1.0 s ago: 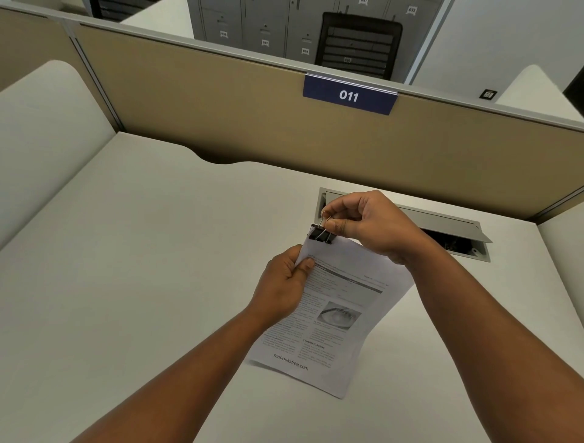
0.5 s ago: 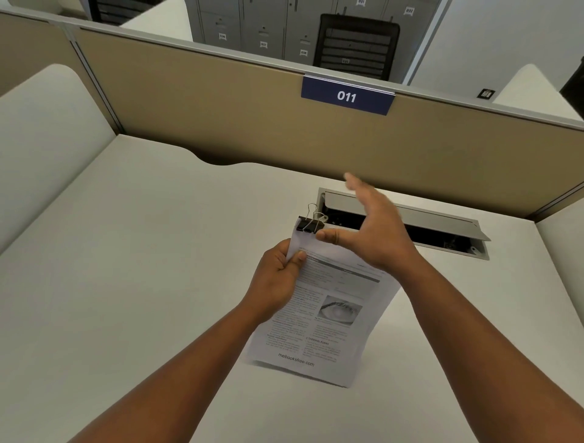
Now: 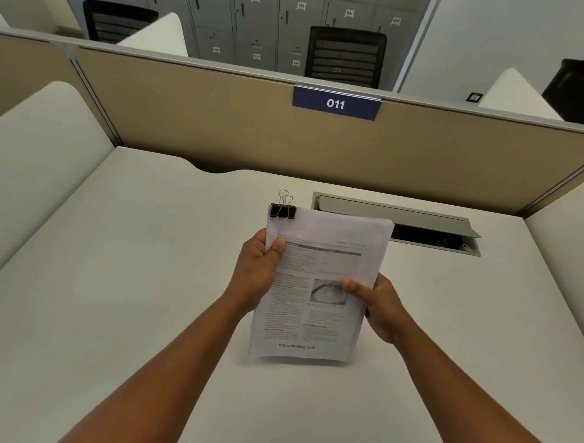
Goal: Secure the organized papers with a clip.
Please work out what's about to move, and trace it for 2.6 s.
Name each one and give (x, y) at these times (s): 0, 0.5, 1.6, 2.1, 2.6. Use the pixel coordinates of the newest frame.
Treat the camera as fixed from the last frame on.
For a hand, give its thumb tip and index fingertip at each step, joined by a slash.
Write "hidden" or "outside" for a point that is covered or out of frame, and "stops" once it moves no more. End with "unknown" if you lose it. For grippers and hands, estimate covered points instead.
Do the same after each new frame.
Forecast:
stack of printed papers: (316, 285) (305, 271) (274, 217) stops
black binder clip: (283, 210) (264, 194) (257, 164) stops
left hand: (282, 236)/(291, 239) (276, 271)/(277, 257) (240, 222)/(245, 212) (243, 216)/(242, 205) (245, 221)/(235, 209)
right hand: (342, 282)/(343, 264) (333, 277)/(333, 269) (298, 244)/(300, 231) (294, 241)/(310, 219) (292, 240)/(312, 223)

